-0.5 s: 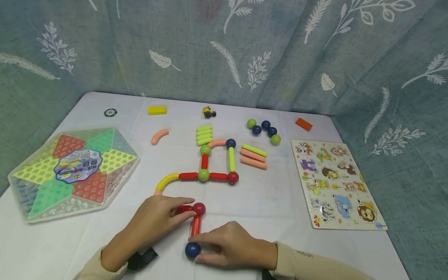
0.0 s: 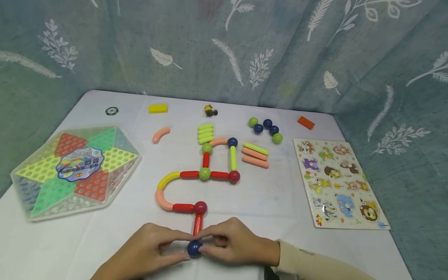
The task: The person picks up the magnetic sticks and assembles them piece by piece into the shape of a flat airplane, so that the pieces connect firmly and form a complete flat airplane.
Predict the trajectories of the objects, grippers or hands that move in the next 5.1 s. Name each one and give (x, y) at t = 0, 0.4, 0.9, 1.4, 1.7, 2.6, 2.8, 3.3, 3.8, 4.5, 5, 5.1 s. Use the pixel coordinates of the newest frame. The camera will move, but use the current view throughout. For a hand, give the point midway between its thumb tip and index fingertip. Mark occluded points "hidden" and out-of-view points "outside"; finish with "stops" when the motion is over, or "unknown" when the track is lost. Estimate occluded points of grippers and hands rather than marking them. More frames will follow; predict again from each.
curved pink magnetic stick: (160, 134) (160, 134) (160, 134) (160, 134) (160, 134) (160, 134) (160, 133) (173, 141) (233, 201) (233, 205) (233, 212) (233, 213)
right hand: (191, 243) (200, 226) (209, 207) (229, 173) (243, 160) (155, 131) (153, 136) (168, 144) (224, 197) (227, 204) (227, 208) (228, 212)

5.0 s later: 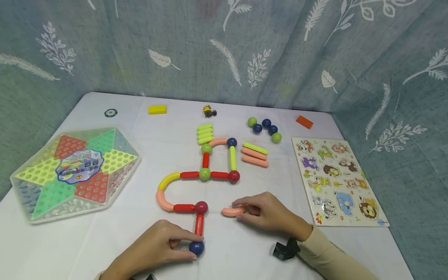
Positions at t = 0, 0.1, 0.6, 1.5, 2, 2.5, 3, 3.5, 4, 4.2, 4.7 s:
curved pink magnetic stick: (234, 212) (234, 213) (223, 247) (216, 261) stops
green magnetic ball: (277, 138) (277, 138) (277, 138) (277, 138) (277, 138) (277, 138) (277, 138) (277, 138) (275, 138) (277, 140) (265, 164)
right hand: (228, 208) (228, 212) (218, 246) (210, 261) (210, 259) (211, 257) (252, 167) (269, 135) (267, 136) (269, 138) (256, 163)

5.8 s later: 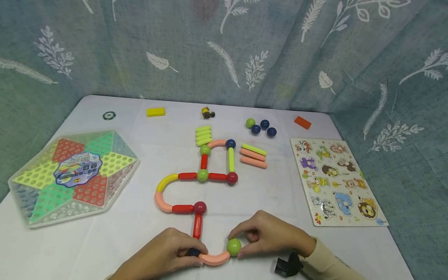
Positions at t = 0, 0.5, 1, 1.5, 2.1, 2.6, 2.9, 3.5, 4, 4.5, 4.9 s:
long straight pink magnetic stick: (253, 162) (253, 162) (253, 162) (253, 162) (251, 160) (256, 175) (253, 184) (232, 214) (227, 221) (232, 221) (233, 222)
left hand: (196, 259) (196, 259) (193, 227) (227, 236) (229, 246) (228, 251) (228, 252) (227, 253) (227, 255) (227, 254) (229, 252)

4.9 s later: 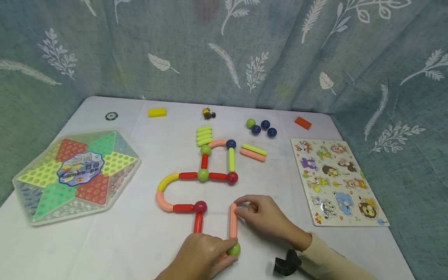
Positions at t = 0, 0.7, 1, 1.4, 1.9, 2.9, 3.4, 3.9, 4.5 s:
green magnetic ball: (234, 249) (234, 249) (234, 249) (234, 249) (234, 249) (234, 249) (234, 249) (232, 256) (232, 260)
long straight pink magnetic stick: (233, 222) (234, 222) (234, 222) (234, 222) (234, 222) (234, 222) (234, 222) (232, 228) (232, 231)
dark blue magnetic ball: (272, 132) (272, 132) (272, 133) (274, 134) (256, 157) (234, 197) (234, 196) (232, 201) (233, 205)
left hand: (229, 251) (229, 253) (230, 253) (229, 254) (230, 254) (197, 210) (195, 208) stops
right hand: (226, 206) (265, 131) (264, 129) (265, 132) (250, 157) (227, 196) (226, 196) (224, 200) (226, 203)

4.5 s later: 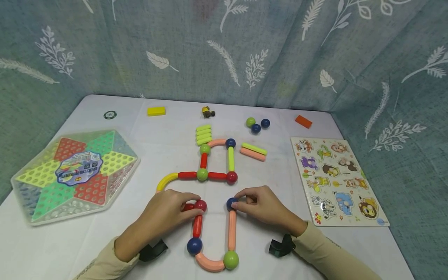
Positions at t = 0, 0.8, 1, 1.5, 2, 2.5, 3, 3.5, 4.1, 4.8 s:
short lime green magnetic stick: (204, 141) (204, 141) (204, 141) (202, 141) (208, 133) (222, 185) (219, 202) (218, 206) stops
right hand: (225, 202) (203, 140) (197, 140) (196, 141) (201, 137) (214, 186) (211, 203) (210, 207) (230, 175) (253, 158)

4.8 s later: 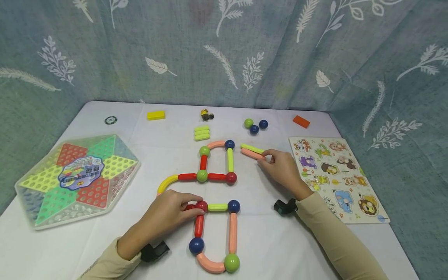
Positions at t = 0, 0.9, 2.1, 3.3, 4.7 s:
long straight pink magnetic stick: (253, 155) (250, 187) stops
long lime green magnetic stick: (253, 149) (253, 149) (253, 149) (258, 176) (255, 201)
right hand: (252, 159) (249, 190) (255, 163) (259, 175) (256, 197)

